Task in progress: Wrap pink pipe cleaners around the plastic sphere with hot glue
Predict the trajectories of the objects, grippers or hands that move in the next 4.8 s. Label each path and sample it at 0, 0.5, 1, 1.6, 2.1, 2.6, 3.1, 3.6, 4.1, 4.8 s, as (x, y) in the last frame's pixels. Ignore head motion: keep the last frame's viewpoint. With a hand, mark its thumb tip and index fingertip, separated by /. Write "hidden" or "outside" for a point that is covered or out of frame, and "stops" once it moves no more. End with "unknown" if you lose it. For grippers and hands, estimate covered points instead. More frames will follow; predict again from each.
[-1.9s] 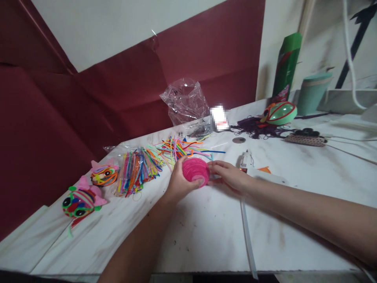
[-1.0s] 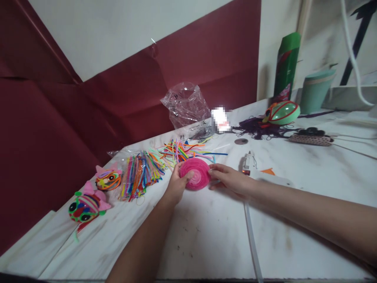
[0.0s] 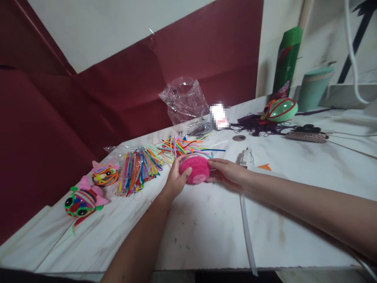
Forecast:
left hand: (190, 167)/(186, 156) (189, 163)/(186, 158) (191, 163)/(187, 159) (202, 174)/(185, 156) (203, 177)/(187, 155) (196, 172)/(188, 154) (191, 164)/(185, 155) (201, 177)/(185, 153) stops
right hand: (206, 163)/(204, 164) (205, 168)/(204, 166) (205, 170)/(203, 166) (204, 175)/(201, 164) (204, 174)/(202, 167) (205, 164)/(205, 165) stops

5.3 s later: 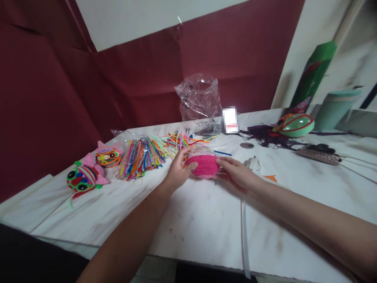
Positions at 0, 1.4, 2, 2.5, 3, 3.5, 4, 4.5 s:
left hand: (200, 165)/(194, 149) (198, 156)/(197, 162) (189, 154)/(192, 158) (191, 157)/(190, 152) (201, 170)/(191, 151) (206, 180)/(196, 150) (196, 164)/(193, 149) (200, 168)/(190, 151)
right hand: (214, 159)/(214, 162) (206, 175)/(209, 158) (214, 158)/(209, 155) (215, 158)/(209, 154) (214, 163)/(209, 157) (215, 160)/(210, 155) (213, 164)/(207, 159) (218, 158)/(213, 151)

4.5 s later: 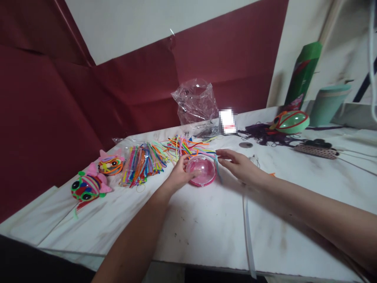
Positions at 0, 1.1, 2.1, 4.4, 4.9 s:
clear plastic sphere half wrapped in pink: (201, 170) (203, 170) (201, 168) hidden (184, 157)
left hand: (200, 171)/(190, 155) (204, 181)/(195, 154) (211, 179)/(195, 156) unknown
right hand: (217, 160)/(212, 153) (209, 177)/(210, 161) (211, 174)/(209, 157) outside outside

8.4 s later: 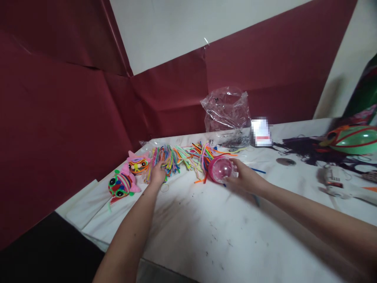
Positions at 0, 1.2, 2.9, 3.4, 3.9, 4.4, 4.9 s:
clear plastic sphere half wrapped in pink: (221, 170) (197, 177) (191, 171) stops
black pipe cleaner: hidden hidden hidden (196, 151) (209, 156) (242, 165) (258, 201)
bunch of multicolored pipe cleaners: (210, 154) (210, 154) (214, 154) (193, 152) (196, 154) (200, 157) (216, 157)
left hand: (164, 167)/(167, 163) (203, 190)/(196, 165) unknown
right hand: (225, 178)/(225, 161) (214, 167)/(215, 162) (215, 171)/(212, 172) (260, 170)/(257, 174) (220, 170)/(222, 168) (249, 171)/(250, 179) (260, 204)/(269, 216)

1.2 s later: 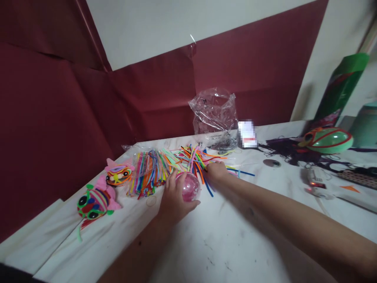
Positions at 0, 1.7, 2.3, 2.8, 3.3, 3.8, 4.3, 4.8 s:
clear plastic sphere half wrapped in pink: (187, 187) (181, 180) stops
black pipe cleaner: hidden hidden (185, 156) (199, 161) (235, 171) (257, 216) (252, 234) (260, 231)
bunch of multicolored pipe cleaners: (197, 160) (205, 159) (182, 157) (186, 159) (190, 162) (208, 164) stops
right hand: (204, 173)/(206, 168) (206, 178)/(204, 179) (252, 175)/(248, 180) (212, 177)/(213, 174) (242, 178)/(244, 187) (261, 221)/(272, 236) (260, 221)/(247, 224) (266, 236)/(252, 237)

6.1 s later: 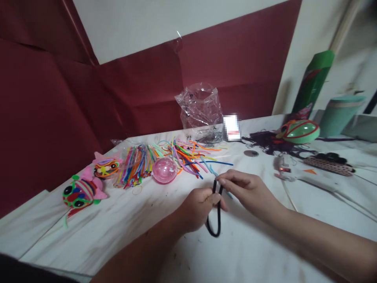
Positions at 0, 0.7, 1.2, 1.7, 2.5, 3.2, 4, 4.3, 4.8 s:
black pipe cleaner: (214, 208) (222, 221) (216, 211) (219, 168) (216, 171) (206, 176) (212, 206) (219, 187) (210, 211)
left hand: (219, 194)/(226, 209) (229, 200)/(230, 221) (223, 199)/(226, 215) (205, 179)/(205, 187) (200, 177)/(199, 185) (201, 173)/(206, 175) (226, 187)/(220, 197) (224, 190)/(217, 200) (219, 186)/(214, 198)
right hand: (219, 178)/(217, 183) (215, 189)/(214, 194) (217, 184)/(223, 198) (240, 152)/(240, 157) (236, 158)/(236, 164) (222, 173)/(225, 177) (226, 175)/(221, 182) (222, 175)/(223, 185) (221, 177)/(222, 185)

